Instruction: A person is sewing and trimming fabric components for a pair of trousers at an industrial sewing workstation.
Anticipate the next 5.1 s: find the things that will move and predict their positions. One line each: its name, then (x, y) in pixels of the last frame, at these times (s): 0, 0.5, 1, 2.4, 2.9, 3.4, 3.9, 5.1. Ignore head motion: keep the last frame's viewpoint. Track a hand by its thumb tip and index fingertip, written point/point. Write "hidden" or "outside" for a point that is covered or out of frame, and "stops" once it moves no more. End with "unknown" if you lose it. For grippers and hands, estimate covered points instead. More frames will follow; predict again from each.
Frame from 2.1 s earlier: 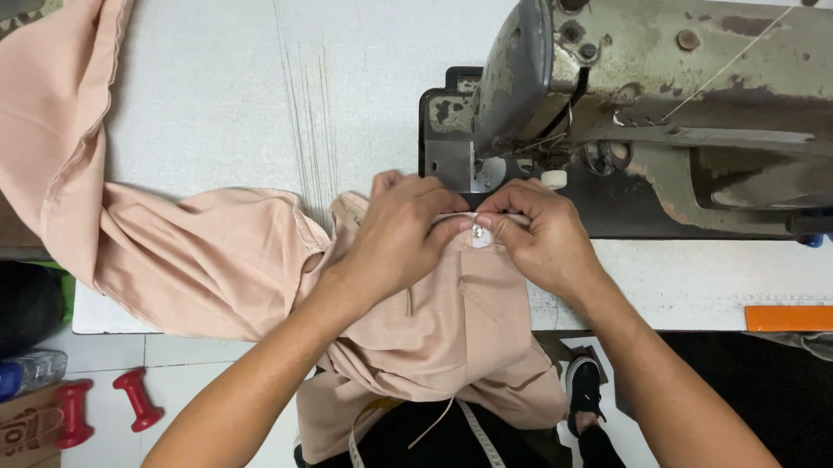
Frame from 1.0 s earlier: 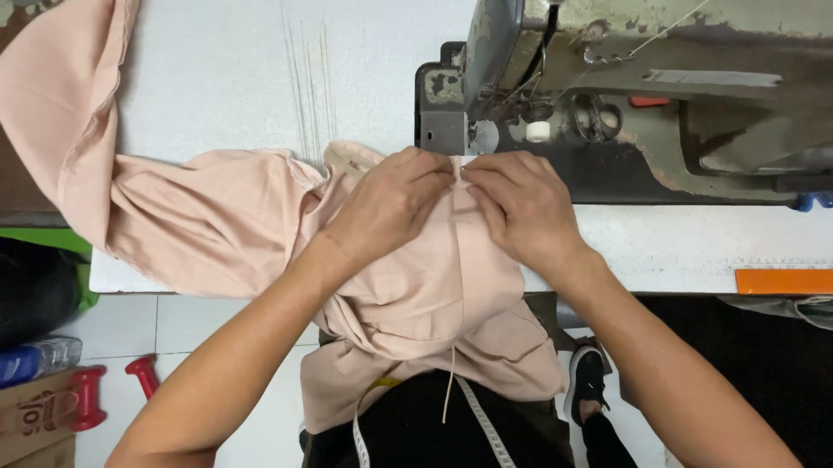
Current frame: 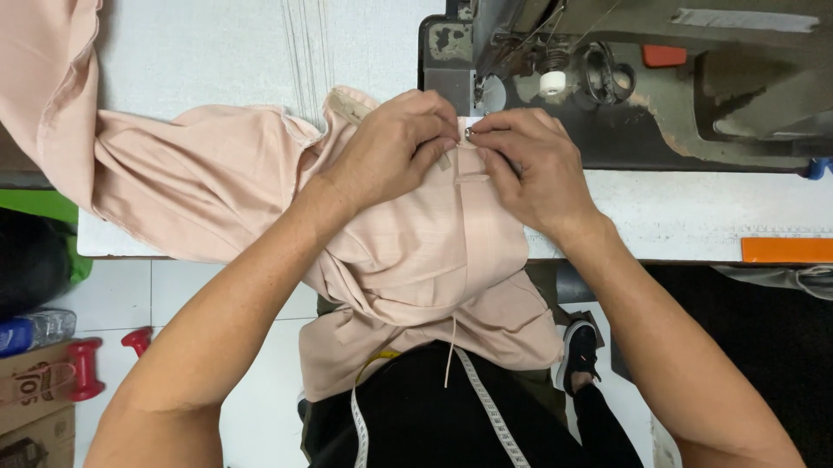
peach trousers: (367, 221) (367, 221) (368, 209) (367, 213) (364, 199) (364, 195) (372, 207) (369, 211)
small white clothing label: (469, 130) (468, 131) (475, 123) (471, 123) (469, 116) (468, 115) (474, 137) (479, 150)
left hand: (455, 139)/(456, 141) (449, 157)/(449, 150) (462, 163)/(474, 136) (455, 158)/(461, 151) (442, 133)/(440, 127) (446, 130)/(450, 109) (459, 139)/(458, 124) (462, 135)/(462, 128)
right hand: (481, 148)/(472, 142) (484, 176)/(469, 144) (501, 168)/(501, 117) (487, 181)/(469, 136) (488, 180)/(469, 134) (489, 177)/(469, 130) (477, 136)/(471, 120) (486, 140)/(479, 135)

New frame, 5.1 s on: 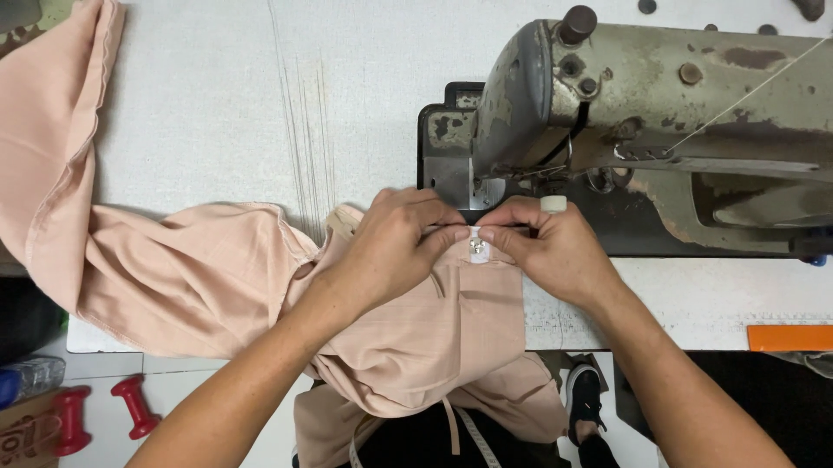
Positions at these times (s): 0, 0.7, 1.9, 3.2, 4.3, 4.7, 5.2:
peach trousers: (367, 309) (367, 309) (360, 324) (358, 293) (362, 299) stops
small white clothing label: (479, 246) (471, 230) (468, 236) (466, 201) (467, 198) (472, 201) (472, 205)
left hand: (462, 234)/(461, 225) (458, 215)/(456, 214) (452, 243)/(456, 243) (462, 269)/(469, 217) (465, 260)/(474, 205) (467, 268)/(477, 212) (469, 272)/(475, 204)
right hand: (485, 234)/(479, 227) (481, 245)/(478, 228) (480, 252)/(474, 247) (523, 187)/(525, 163) (755, 230)/(766, 224) (748, 248)/(742, 231) (499, 246)/(491, 229)

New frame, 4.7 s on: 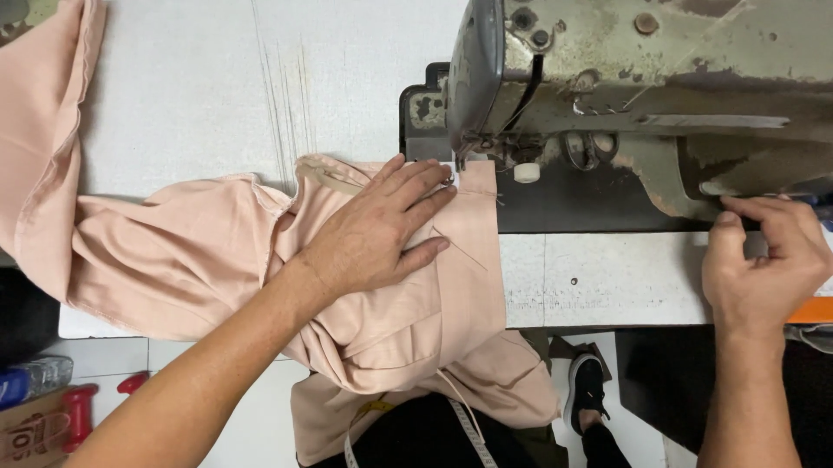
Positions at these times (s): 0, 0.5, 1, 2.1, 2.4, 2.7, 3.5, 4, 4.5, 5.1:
left hand: (448, 244)/(456, 188) (449, 248)/(453, 179) (447, 248)/(449, 191) (428, 187)/(417, 191) (428, 179)/(424, 187) (435, 201)/(432, 191) (443, 224)/(451, 202) (438, 217)/(446, 200) (438, 203)/(446, 189) (434, 193)/(451, 175)
right hand: (733, 218)/(727, 201) (478, 220)/(470, 203) (465, 193)/(464, 189) (452, 205)/(454, 199) (457, 201)/(455, 193) (456, 203)/(457, 198) (466, 239)/(461, 200) (468, 241)/(463, 194) (471, 228)/(465, 180) (516, 224)/(538, 185)

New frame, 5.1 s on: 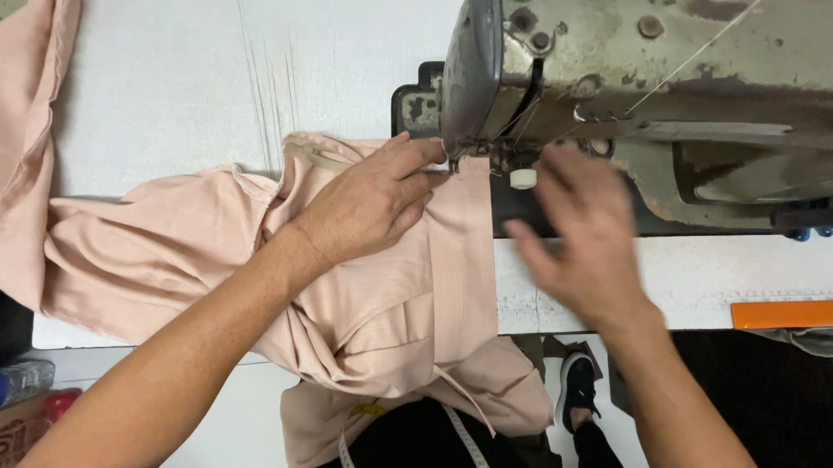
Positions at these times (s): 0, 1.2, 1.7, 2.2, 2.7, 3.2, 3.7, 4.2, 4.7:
peach trousers: (336, 270) (334, 266) (336, 263) (304, 278) (267, 303) stops
small white clothing label: (442, 161) (441, 154) (417, 147) (394, 140) (370, 164) (346, 187) (345, 190) (356, 200) (357, 197)
metal tailor's scissors: (592, 147) (592, 147) (592, 147) (592, 147) (578, 152) (564, 270) (365, 260) (446, 295) (404, 298)
left hand: (429, 190)/(447, 171) (434, 186)/(448, 164) (438, 125)/(436, 127) (418, 150)/(395, 121) (372, 187)/(361, 182) (354, 147)/(356, 161) (348, 135)/(345, 147) (375, 194)/(358, 175) (371, 187)/(355, 180)
right hand: (514, 223)/(537, 182) (762, 233)/(768, 204) unknown

